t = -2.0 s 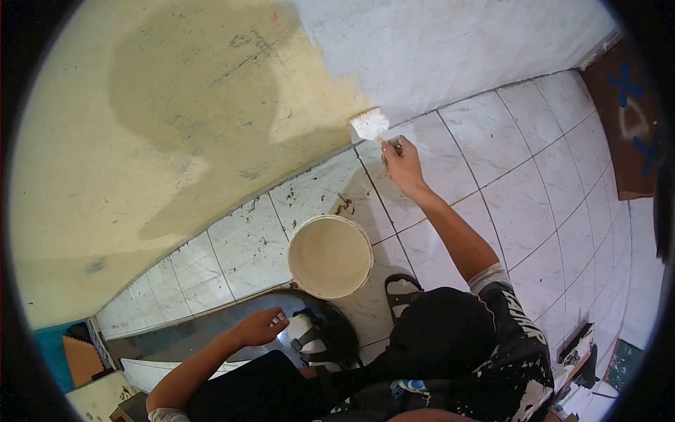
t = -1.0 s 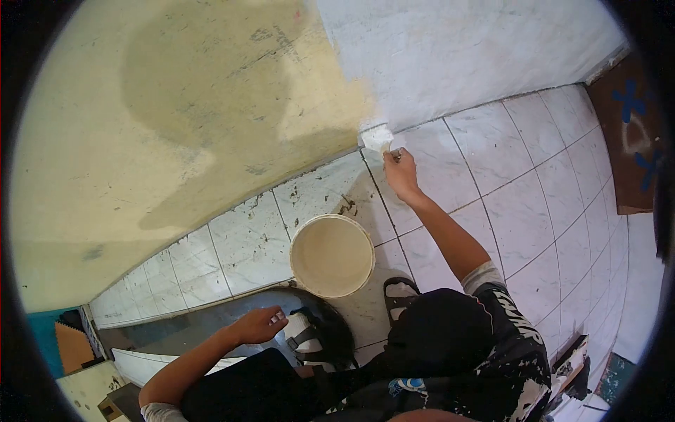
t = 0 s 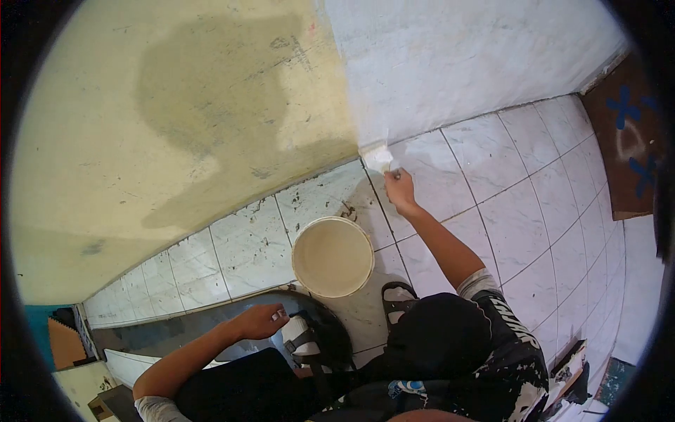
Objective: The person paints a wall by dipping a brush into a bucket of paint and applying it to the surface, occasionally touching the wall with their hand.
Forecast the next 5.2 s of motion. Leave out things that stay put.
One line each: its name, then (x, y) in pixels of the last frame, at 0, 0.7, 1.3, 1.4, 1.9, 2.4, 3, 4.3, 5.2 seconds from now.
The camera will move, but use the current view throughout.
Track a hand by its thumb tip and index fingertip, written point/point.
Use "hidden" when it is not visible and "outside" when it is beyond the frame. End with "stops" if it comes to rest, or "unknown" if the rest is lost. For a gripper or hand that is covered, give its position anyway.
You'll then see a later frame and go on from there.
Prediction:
wide paintbrush with pale handle: (380, 160) (385, 72) (393, 160) (391, 148) (403, 105) (401, 156) (409, 133) (372, 169) outside
right hand: (385, 172)/(388, 178) (396, 109)/(400, 119) (398, 170)/(401, 175) (399, 160)/(401, 166) (416, 129)/(417, 136) (408, 166)/(410, 172) (418, 153)/(418, 161) (378, 182)/(384, 184) (393, 26)/(399, 42)

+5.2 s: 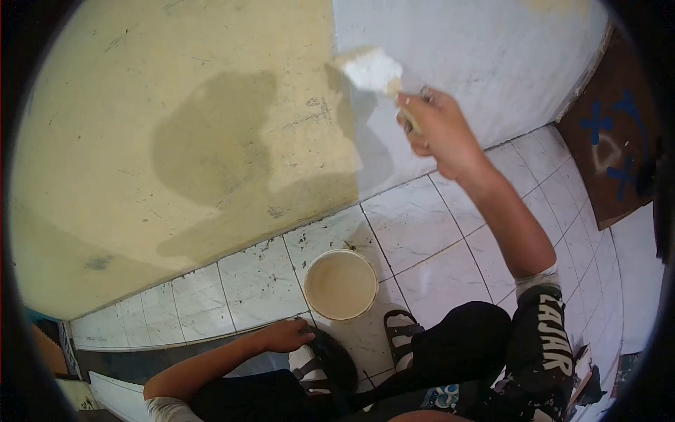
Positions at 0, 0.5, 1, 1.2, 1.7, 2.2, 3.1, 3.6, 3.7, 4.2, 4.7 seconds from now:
wide paintbrush with pale handle: (374, 72) (374, 150) (400, 126) (406, 56) (377, 167) (378, 65) (417, 130) (429, 92) (420, 133) (380, 207) (336, 286)
left hand: (313, 336)/(304, 334) (307, 337)/(299, 333) (307, 337)/(300, 331) (310, 337)/(303, 332) (310, 335)/(301, 333) (311, 334)/(303, 330) (312, 334)/(303, 332) (314, 331)/(305, 329) (313, 330)/(304, 328) (309, 301)/(306, 305) (314, 299)/(312, 303)
right hand: (398, 99)/(401, 110) (380, 169)/(385, 178) (409, 139)/(412, 146) (426, 82)/(431, 93) (384, 186)/(390, 185) (393, 94)/(398, 101) (426, 139)/(428, 147) (440, 117)/(440, 124) (428, 153)/(428, 159) (406, 206)/(406, 198) (354, 288)/(344, 282)

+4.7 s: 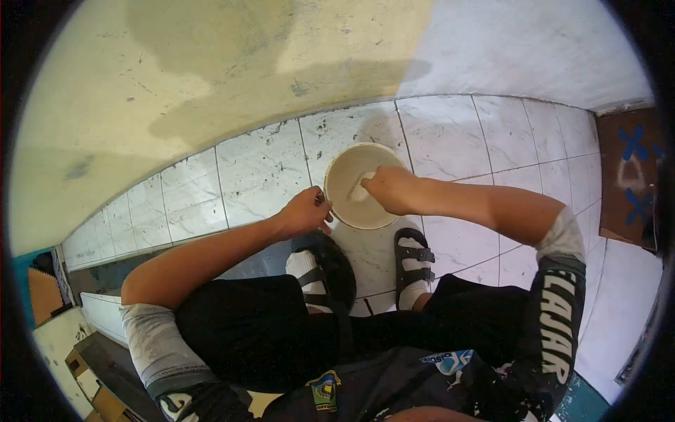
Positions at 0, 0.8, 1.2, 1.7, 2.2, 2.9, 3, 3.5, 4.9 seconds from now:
wide paintbrush with pale handle: (362, 189) (354, 183) (353, 188) (364, 187) (395, 173) (405, 115) (406, 115) (390, 117) (395, 114)
cream plastic paint bucket: (366, 186) (375, 182) (376, 183) (373, 184) (366, 185) (341, 194) (333, 198) stops
left hand: (334, 201)/(329, 205) (339, 196)/(332, 200) (340, 196)/(333, 200) (337, 200)/(330, 204) (329, 198)/(324, 203) (303, 206)/(296, 210) (295, 210)/(289, 215) stops
right hand: (384, 195)/(372, 186) (374, 190)/(371, 189) (374, 189)/(373, 188) (387, 192)/(382, 185) (431, 163)/(438, 174) (433, 136)/(431, 142) (422, 135)/(422, 140) (393, 130)/(393, 135) (399, 127)/(400, 132)

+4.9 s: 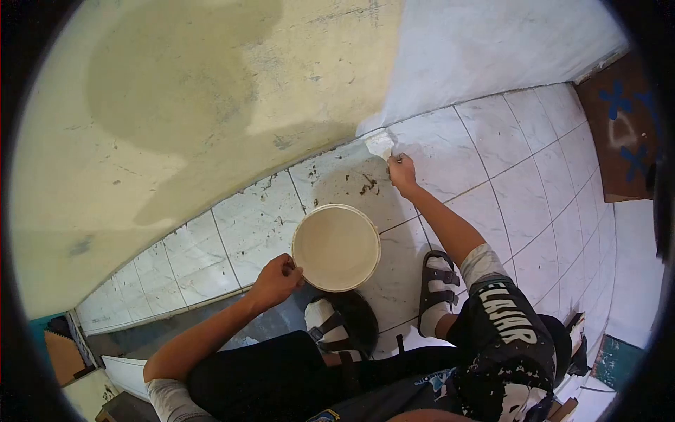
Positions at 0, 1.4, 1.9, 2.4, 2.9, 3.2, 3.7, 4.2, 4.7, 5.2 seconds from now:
wide paintbrush with pale handle: (382, 146) (386, 134) (399, 62) (379, 111) (392, 87) outside (386, 101) (403, 54) (398, 45) (394, 101)
right hand: (389, 157)/(390, 162) (393, 152)/(394, 156) (416, 97)/(416, 103) (387, 134)/(389, 139) (403, 106)/(405, 112) (462, 26)/(462, 40) (397, 125)/(398, 131) (419, 79)/(420, 89) (410, 80)/(412, 89) (405, 122)/(409, 127)

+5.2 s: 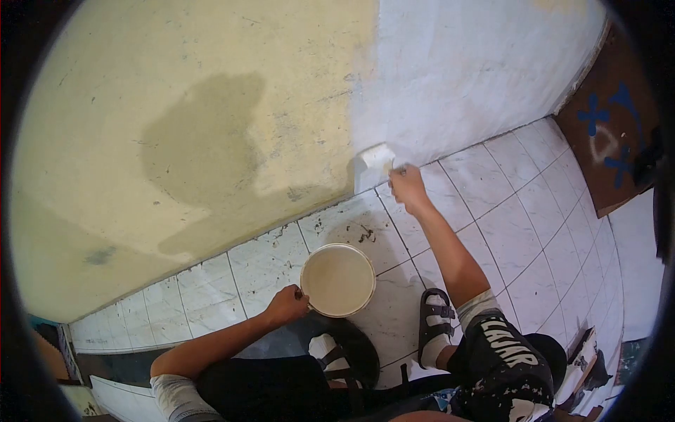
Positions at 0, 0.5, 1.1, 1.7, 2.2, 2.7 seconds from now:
wide paintbrush with pale handle: (380, 158) (390, 29) (374, 173) outside (372, 92) outside
left hand: (307, 298)/(301, 299) (307, 293)/(301, 299) (293, 270)/(293, 280) (294, 268)/(292, 273) (296, 271)/(294, 272) (358, 329)/(359, 322)
right hand: (389, 173)/(392, 178) (410, 65)/(410, 72) (383, 182)/(386, 185) outside (390, 117)/(392, 122) outside

